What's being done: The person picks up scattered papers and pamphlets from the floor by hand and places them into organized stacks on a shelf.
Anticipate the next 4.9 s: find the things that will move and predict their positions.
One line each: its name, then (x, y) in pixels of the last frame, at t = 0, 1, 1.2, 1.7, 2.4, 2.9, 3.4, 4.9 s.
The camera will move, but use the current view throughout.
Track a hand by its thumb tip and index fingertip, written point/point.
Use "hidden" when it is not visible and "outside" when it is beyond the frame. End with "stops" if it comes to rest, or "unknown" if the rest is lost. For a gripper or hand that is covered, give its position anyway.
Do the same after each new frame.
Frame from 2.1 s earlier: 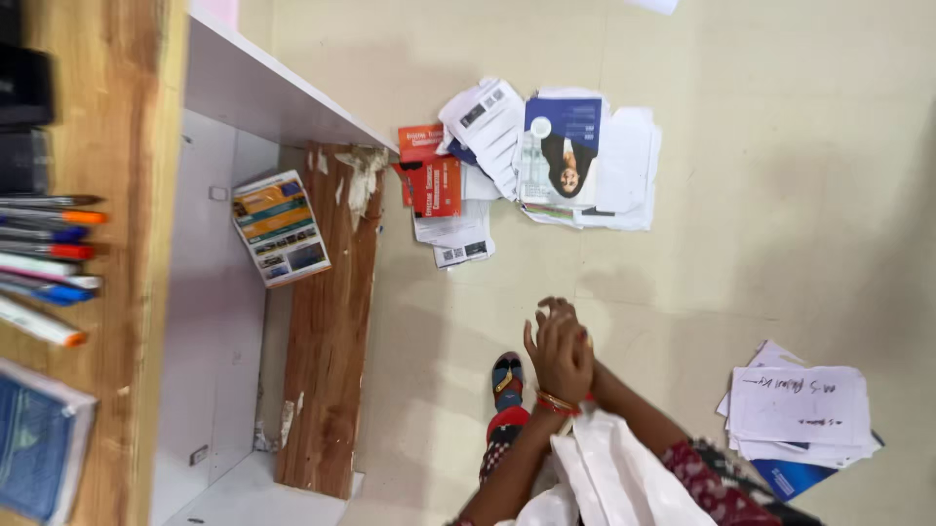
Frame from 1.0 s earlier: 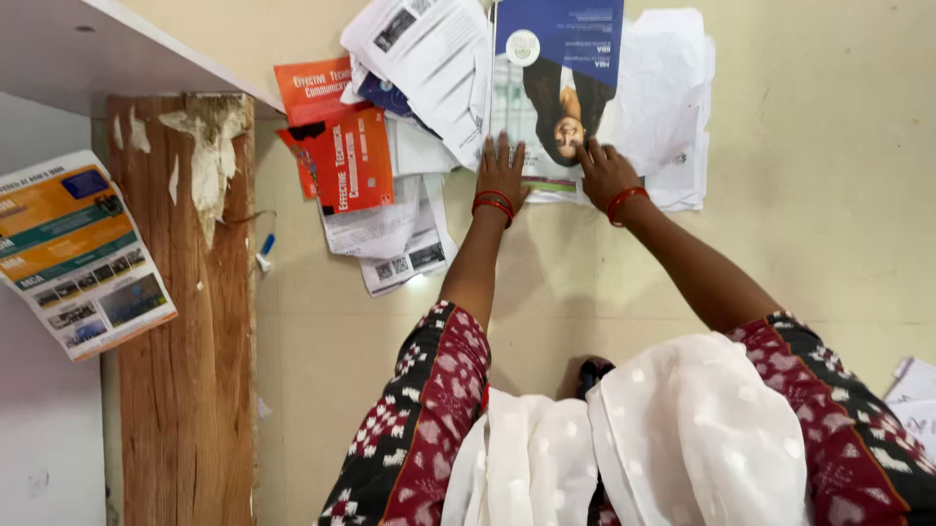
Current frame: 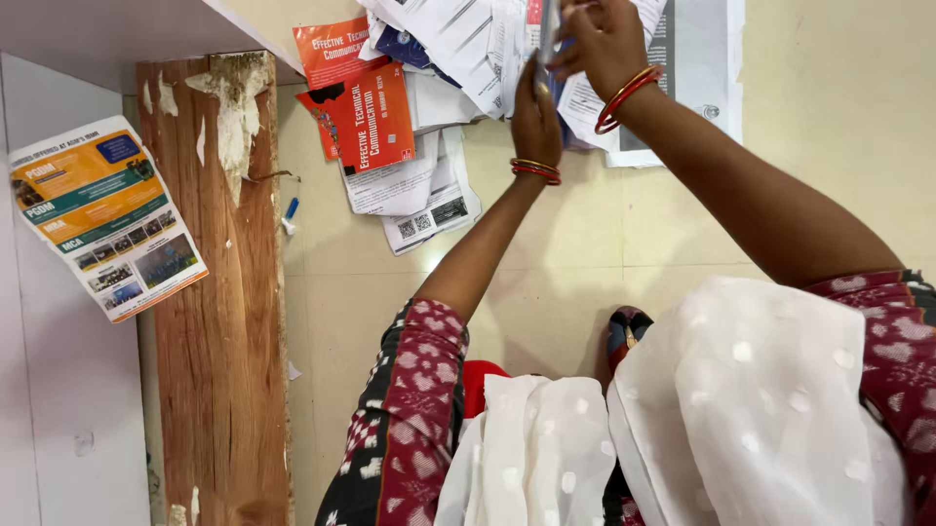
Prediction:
blue brochure with woman's portrait: (550, 44) (542, 157) (547, 154) (549, 155) (553, 202) (535, 198) stops
white printed form sheet: (592, 95) (632, 80) (666, 71) (668, 83) (548, 118) (552, 155) stops
paper stack with grey printed table: (690, 73) (690, 73) (690, 73) (690, 73) (690, 73) (690, 73) (690, 73) (701, 57)
left hand: (544, 83)/(531, 55) (488, 150)/(470, 134) (493, 152)/(477, 138) (500, 144)/(498, 144) (497, 152)/(465, 152) (482, 137)/(490, 156) (510, 168)/(505, 162) (491, 165)/(488, 171)
right hand: (569, 19)/(565, 13) (641, 105)/(649, 92) (666, 110)/(692, 98) (666, 107)/(693, 109) (564, 160)/(552, 124) (575, 202)/(551, 176) (561, 206)/(542, 174) (713, 79)/(733, 50)

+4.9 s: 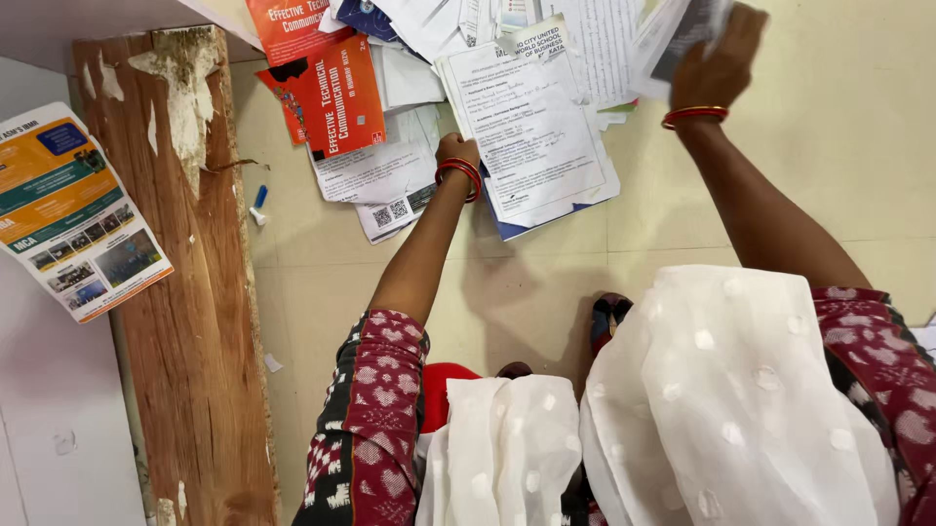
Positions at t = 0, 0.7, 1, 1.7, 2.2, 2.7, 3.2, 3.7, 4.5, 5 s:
paper stack with grey printed table: (680, 41) (526, 132) (516, 141) (496, 139) (496, 133) (471, 114) (482, 117) (546, 33) (552, 7) outside
blank white sheet: hidden (527, 102) (525, 123) (563, 101) (591, 98) (602, 89) outside stops
left hand: (468, 145)/(466, 152) (485, 121)/(492, 149) (473, 151)/(467, 143) (491, 143)/(488, 135) (471, 132)/(461, 112) (437, 114)/(423, 90) (441, 114)/(432, 92) (506, 70)/(496, 51) (505, 103)/(488, 109) (503, 86)/(488, 76)
right hand: (706, 49)/(729, 15) (513, 201)/(512, 168) (562, 147)/(583, 115) (614, 123)/(632, 114) (645, 115)/(659, 100) (547, 156)/(545, 125) (572, 95)/(570, 99) (604, 44)/(613, 16) (588, 68)/(604, 68) (590, 74)/(602, 36)

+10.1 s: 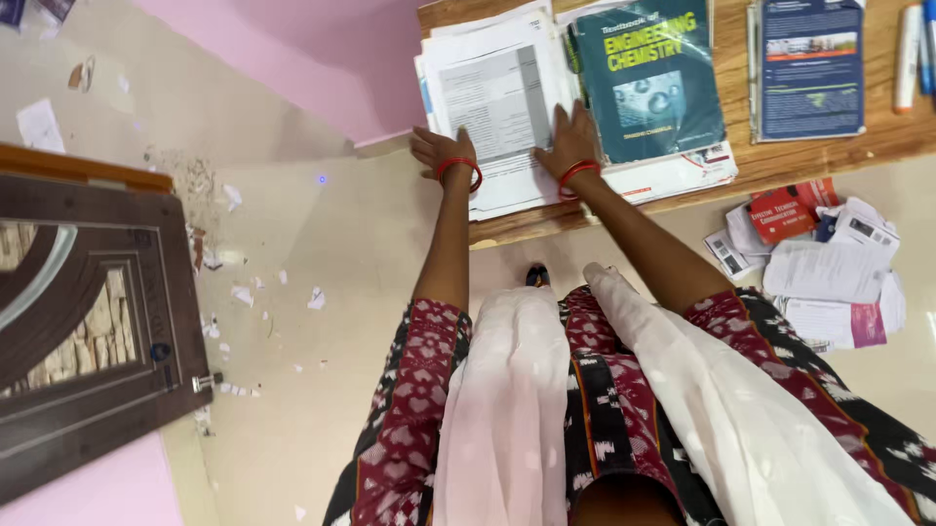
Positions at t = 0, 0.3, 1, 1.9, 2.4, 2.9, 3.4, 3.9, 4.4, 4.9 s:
lined sheets with handwritten name: (784, 485) (784, 485) (784, 485) (784, 485) (784, 485) (784, 485) (784, 485) (786, 488) (774, 484) (754, 486)
left hand: (463, 124)/(414, 119) (513, 142)/(496, 109) (526, 146)/(509, 107) (741, 521)/(751, 503) outside outside (725, 504)/(723, 507) (747, 467)/(752, 471) (780, 462)/(794, 457) (765, 463)/(775, 463)
right hand: (534, 152)/(563, 103) (516, 177)/(525, 136) (610, 228)/(616, 212) outside outside outside outside (756, 493)/(758, 492) (733, 485)/(747, 486) (730, 489)/(729, 506)

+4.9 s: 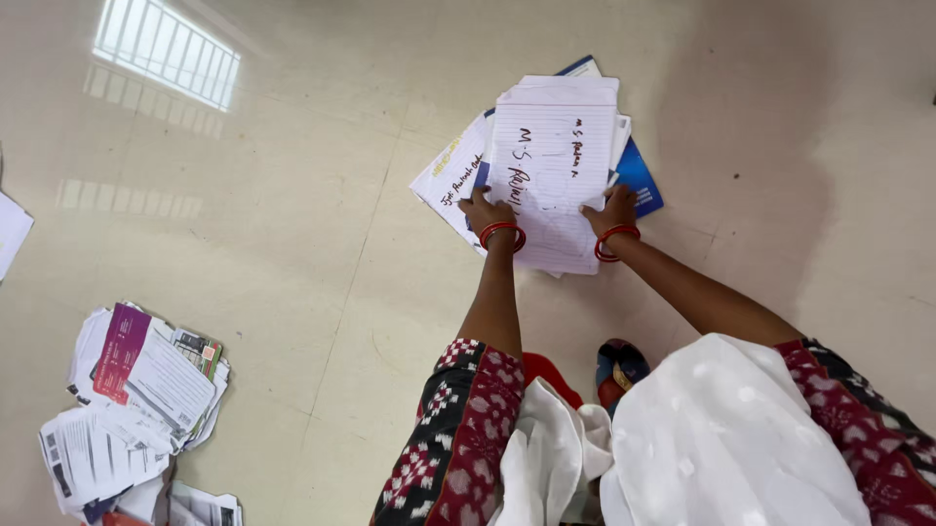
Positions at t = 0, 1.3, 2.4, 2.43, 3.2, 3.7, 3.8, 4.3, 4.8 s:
lined sheets with handwritten name: (550, 175) (565, 173) (564, 191) (566, 192) (676, 166) (684, 190) (620, 147) (616, 192) (590, 150)
dark blue leaflet with landscape photo: hidden hidden hidden hidden (564, 209) (563, 192) (555, 189) (547, 214) (572, 171)
left hand: (496, 203)/(485, 190) (514, 198)/(501, 191) (506, 211)/(499, 184) (507, 206)/(499, 183) (543, 221)/(527, 191) (542, 214)/(530, 202) (544, 210)/(539, 204) (547, 195)/(548, 201) (543, 170)/(542, 142)
right hand: (580, 208)/(612, 192) (608, 206)/(620, 189) (592, 216)/(588, 214) (596, 217)/(592, 215) (687, 204)/(692, 180) (639, 203)/(634, 180) (638, 200)/(634, 179) (656, 215)/(656, 193) (634, 183)/(639, 153)

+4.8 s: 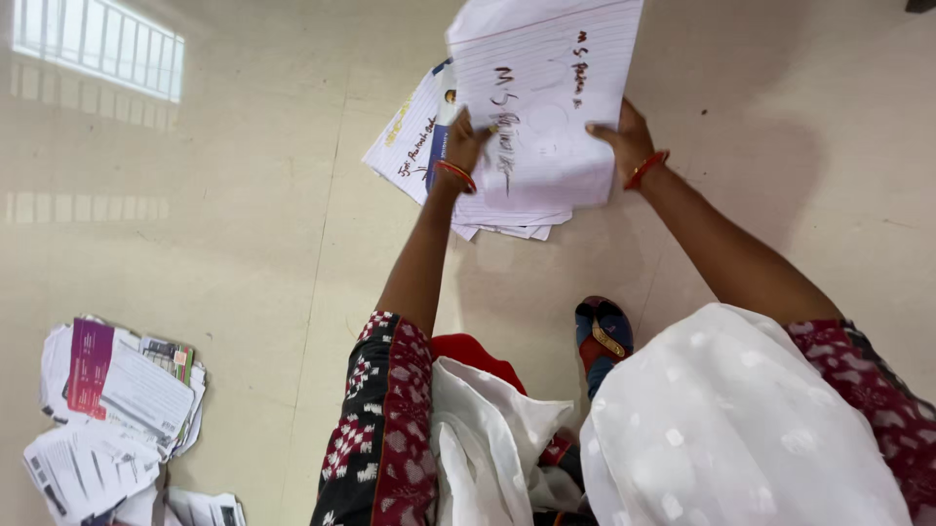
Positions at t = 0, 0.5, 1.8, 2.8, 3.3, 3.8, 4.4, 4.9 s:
lined sheets with handwritten name: (541, 102) (519, 127) (542, 156) (507, 155) (555, 178) (562, 176) (570, 128) (574, 195)
dark blue leaflet with landscape photo: (526, 127) (551, 58) hidden hidden hidden hidden hidden hidden
left hand: (493, 129)/(489, 99) (479, 114)/(461, 111) (480, 158)/(455, 153) (455, 153)/(448, 138) (498, 171)/(479, 147) (506, 159)/(487, 139) (514, 154)/(513, 138) (505, 162)/(513, 154)
right hand: (589, 132)/(591, 98) (576, 101)/(576, 80) (577, 165)/(571, 147) (542, 178)/(552, 145) (581, 203)/(591, 184) (580, 197)/(585, 188) (599, 161)/(607, 145) (601, 153)/(602, 134)

